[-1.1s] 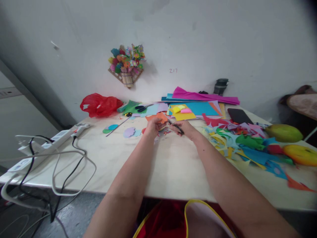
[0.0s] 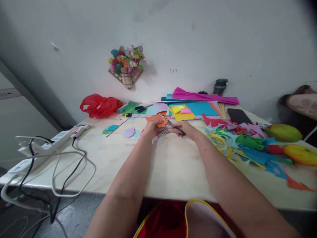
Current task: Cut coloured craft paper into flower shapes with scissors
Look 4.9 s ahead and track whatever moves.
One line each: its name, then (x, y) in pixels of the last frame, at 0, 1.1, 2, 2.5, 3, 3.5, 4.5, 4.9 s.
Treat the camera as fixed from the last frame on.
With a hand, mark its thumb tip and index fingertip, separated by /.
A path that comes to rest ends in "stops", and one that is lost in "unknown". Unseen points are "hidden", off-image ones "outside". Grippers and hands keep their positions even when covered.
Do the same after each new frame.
black-handled scissors: (176, 128) (175, 125) (175, 125) (175, 125) (175, 125) (174, 125) (174, 125) (180, 119)
small orange paper piece: (161, 121) (163, 120) (164, 120) (165, 120) (164, 120) (164, 119) (164, 119) (168, 125)
left hand: (162, 121)/(162, 119) (165, 120)/(162, 119) (166, 118)/(163, 118) (166, 118)/(162, 118) (166, 118)/(162, 119) (165, 118)/(162, 119) (165, 118)/(161, 119) (168, 124)/(167, 124)
right hand: (169, 131)/(170, 131) (169, 129)/(172, 129) (167, 125)/(172, 128) (167, 124)/(171, 127) (167, 125)/(171, 128) (167, 125)/(171, 128) (167, 125)/(171, 127) (172, 121)/(177, 120)

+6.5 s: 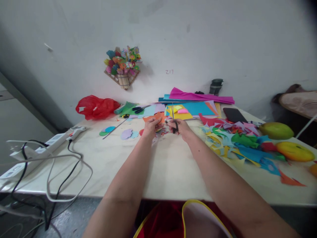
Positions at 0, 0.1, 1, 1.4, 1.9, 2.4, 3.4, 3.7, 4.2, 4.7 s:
black-handled scissors: (175, 122) (174, 124) (170, 127) stops
right hand: (166, 123)/(170, 122) (165, 125)/(169, 124) (163, 128)/(167, 131) stops

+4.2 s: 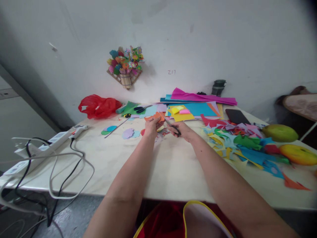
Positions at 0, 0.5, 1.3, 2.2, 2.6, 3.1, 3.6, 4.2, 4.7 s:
black-handled scissors: (172, 127) (172, 127) (174, 126) (174, 125) (174, 125) (173, 125) (173, 125) (175, 122) (176, 122)
small orange paper piece: (159, 117) (160, 117) (161, 118) (163, 119) (163, 119) (163, 119) (162, 120) (164, 123) (168, 128)
left hand: (162, 116)/(159, 119) (163, 115)/(160, 118) (163, 117)/(160, 118) (165, 119)/(161, 120) (165, 119)/(161, 120) (164, 119)/(161, 119) (162, 119)/(159, 119) (164, 124)/(162, 124) (168, 128)/(167, 127)
right hand: (165, 128)/(168, 130) (166, 128)/(168, 129) (166, 127)/(168, 127) (166, 126)/(169, 127) (166, 126)/(169, 127) (165, 126)/(168, 127) (164, 127)/(169, 127) (168, 126)/(171, 123) (170, 127)/(173, 121)

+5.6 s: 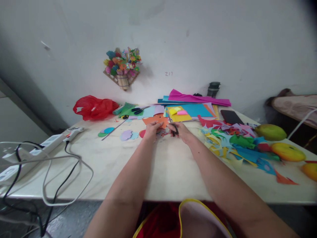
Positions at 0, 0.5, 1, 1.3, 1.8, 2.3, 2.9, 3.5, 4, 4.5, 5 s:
black-handled scissors: (172, 126) (172, 127) (176, 123) (173, 126) (172, 132) (173, 134) stops
small orange paper piece: (162, 123) (162, 122) (163, 122) (162, 121) (164, 123) (166, 125) (166, 125) (166, 125) (166, 125) (169, 124) (172, 123)
left hand: (164, 122)/(161, 124) (164, 121)/(159, 123) (165, 121)/(160, 124) (164, 119)/(161, 123) (164, 121)/(164, 125) (165, 121)/(164, 127) (164, 121)/(164, 126) (164, 122)/(165, 126) (165, 122)/(165, 126) (165, 121)/(164, 128) (168, 128)/(166, 128)
right hand: (166, 126)/(169, 127) (165, 125)/(167, 128) (169, 122)/(172, 124) (171, 130)/(174, 127) (172, 133)/(173, 132) (171, 128)/(171, 131) (169, 128)/(168, 127) (169, 129)/(167, 128) (168, 129)/(167, 128) (168, 127)/(168, 125) (171, 124)/(169, 122)

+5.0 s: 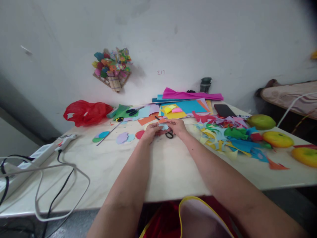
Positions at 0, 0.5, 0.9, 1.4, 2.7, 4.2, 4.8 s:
small orange paper piece: (167, 122) hidden hidden hidden hidden (179, 123) (179, 123)
light blue paper flower: (164, 126) (163, 123) (159, 120) (158, 120) (161, 124) (159, 125) (159, 126)
left hand: (164, 127)/(161, 127) (164, 126)/(160, 127) (161, 123)/(159, 123) (160, 122)/(158, 121) (164, 125)/(162, 125) (160, 123)/(156, 126) (159, 122)/(156, 126)

